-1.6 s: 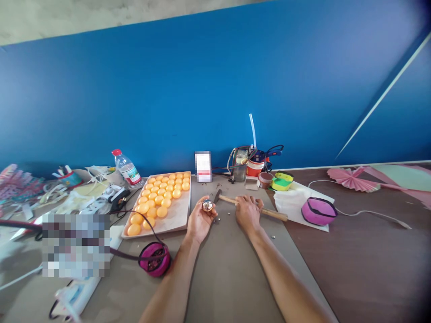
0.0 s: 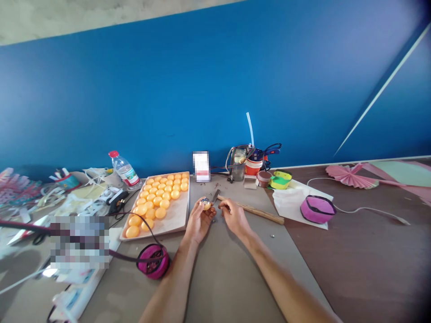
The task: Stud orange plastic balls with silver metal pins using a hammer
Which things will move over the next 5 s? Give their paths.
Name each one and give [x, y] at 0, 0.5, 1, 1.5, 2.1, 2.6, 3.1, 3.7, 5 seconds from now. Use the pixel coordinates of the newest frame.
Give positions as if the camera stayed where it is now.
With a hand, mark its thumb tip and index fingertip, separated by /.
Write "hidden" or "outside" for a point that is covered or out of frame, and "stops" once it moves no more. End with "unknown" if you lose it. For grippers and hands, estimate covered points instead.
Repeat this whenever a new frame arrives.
wooden-handled hammer: [248, 208] [248, 208] [248, 208] [248, 208] [248, 208] [248, 208] [248, 208] [243, 201] [232, 207]
orange ball with silver studs: [205, 205] [210, 207] [212, 206] [212, 207] [213, 209] [213, 210] [208, 205] [203, 206] [197, 208]
left hand: [203, 203]/[205, 199] [207, 204]/[211, 200] [212, 206]/[213, 204] [212, 207]/[212, 204] [215, 209]/[214, 206] [216, 210]/[214, 207] [204, 203]/[210, 203] [196, 200]/[207, 202] [191, 200]/[202, 203]
right hand: [224, 208]/[220, 208] [220, 205]/[220, 203] [217, 207]/[218, 209] [217, 208]/[218, 210] [218, 210]/[222, 210] [216, 211]/[221, 212] [236, 203]/[235, 198] [237, 199]/[234, 194] [230, 204]/[225, 204]

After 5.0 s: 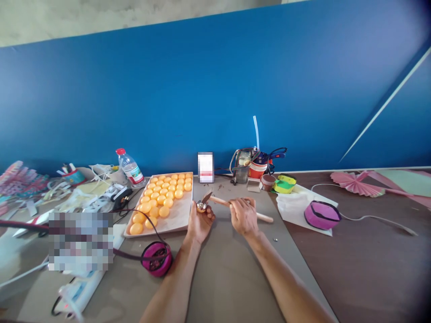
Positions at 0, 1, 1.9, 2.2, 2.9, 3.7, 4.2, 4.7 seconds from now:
wooden-handled hammer: [237, 208] [254, 209] stops
orange ball with silver studs: [201, 207] [210, 204] [220, 209] [219, 208] [212, 204] stops
left hand: [196, 199]/[207, 203] [216, 210]/[211, 198] [226, 215]/[220, 203] [224, 215]/[219, 202] [214, 206]/[210, 197] [213, 205]/[211, 199] [210, 204]/[210, 201] [212, 204]/[214, 203]
right hand: [235, 206]/[229, 205] [247, 205]/[243, 203] [225, 212]/[220, 205] [229, 212]/[221, 204] [232, 213]/[229, 216] [230, 204]/[229, 206] [225, 207]/[225, 205] [220, 212]/[219, 211]

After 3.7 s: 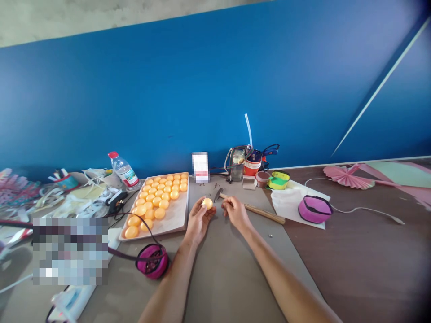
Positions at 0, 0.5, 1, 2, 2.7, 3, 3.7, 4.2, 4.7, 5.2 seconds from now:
left hand: [207, 205]/[205, 199] [204, 204]/[205, 200] [206, 204]/[209, 202] [206, 204]/[210, 204] [209, 205]/[210, 205] [208, 205]/[210, 205] [203, 202]/[205, 203] [199, 201]/[205, 203] stops
right hand: [225, 203]/[224, 205] [220, 206]/[220, 204] [215, 211]/[214, 210] [215, 211]/[213, 211] [216, 211]/[215, 211] [216, 211]/[216, 211] [229, 201]/[228, 201] [234, 205]/[232, 197] [242, 201]/[239, 201] [228, 215]/[224, 211]

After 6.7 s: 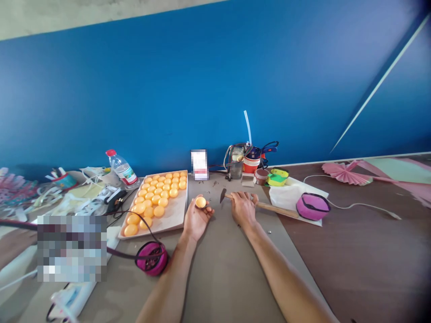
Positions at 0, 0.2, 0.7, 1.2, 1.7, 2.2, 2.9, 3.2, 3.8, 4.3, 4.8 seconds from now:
left hand: [195, 198]/[202, 196] [198, 200]/[202, 194] [201, 200]/[206, 198] [202, 200]/[208, 203] [201, 200]/[207, 202] [200, 200]/[206, 203] [194, 198]/[201, 200] [199, 199]/[204, 201] [202, 200]/[207, 202] [205, 201]/[209, 202] [207, 203]/[209, 202]
right hand: [234, 199]/[230, 196] [234, 202]/[231, 201] [236, 196]/[231, 190] [239, 226]/[238, 223] [258, 230]/[260, 217] [223, 225]/[228, 209] [236, 211]/[229, 210] [238, 218]/[229, 218] [227, 197]/[227, 198] [215, 206]/[215, 205] [214, 206]/[214, 207]

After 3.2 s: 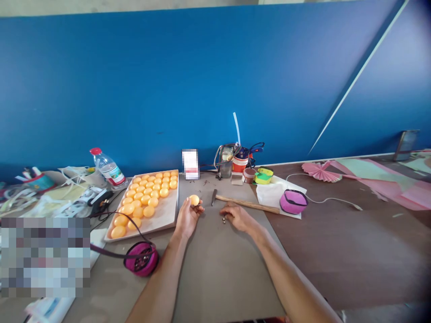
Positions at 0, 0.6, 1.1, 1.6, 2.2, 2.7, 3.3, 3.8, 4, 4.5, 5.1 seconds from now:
left hand: [190, 197]/[196, 199] [193, 198]/[199, 201] [196, 199]/[200, 200] [199, 201]/[201, 200] [199, 201]/[200, 201] [200, 202]/[199, 201] [201, 202]/[198, 202] [196, 200]/[199, 201] [194, 199]/[195, 195] [198, 200]/[198, 197] [199, 201]/[199, 196]
right hand: [228, 215]/[220, 216] [218, 194]/[218, 195] [206, 204]/[206, 203] [205, 204]/[205, 205] [204, 206]/[204, 206] [205, 206]/[205, 206] [205, 206]/[207, 207] [210, 200]/[211, 202] [221, 193]/[220, 193] [220, 194]/[219, 193] [228, 218]/[224, 218]

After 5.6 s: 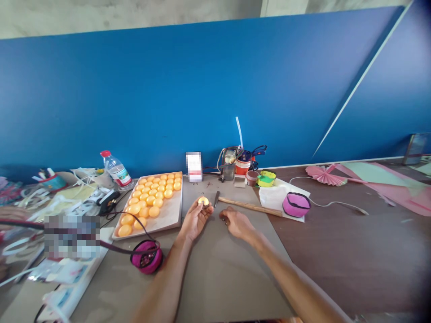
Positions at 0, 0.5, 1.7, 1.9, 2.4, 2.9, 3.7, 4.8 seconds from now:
right hand: [229, 221]/[220, 219] [224, 206]/[221, 208] [212, 204]/[212, 205] [212, 205]/[212, 206] [213, 206]/[212, 206] [212, 206]/[214, 208] [216, 202]/[216, 200] [218, 208]/[218, 209]

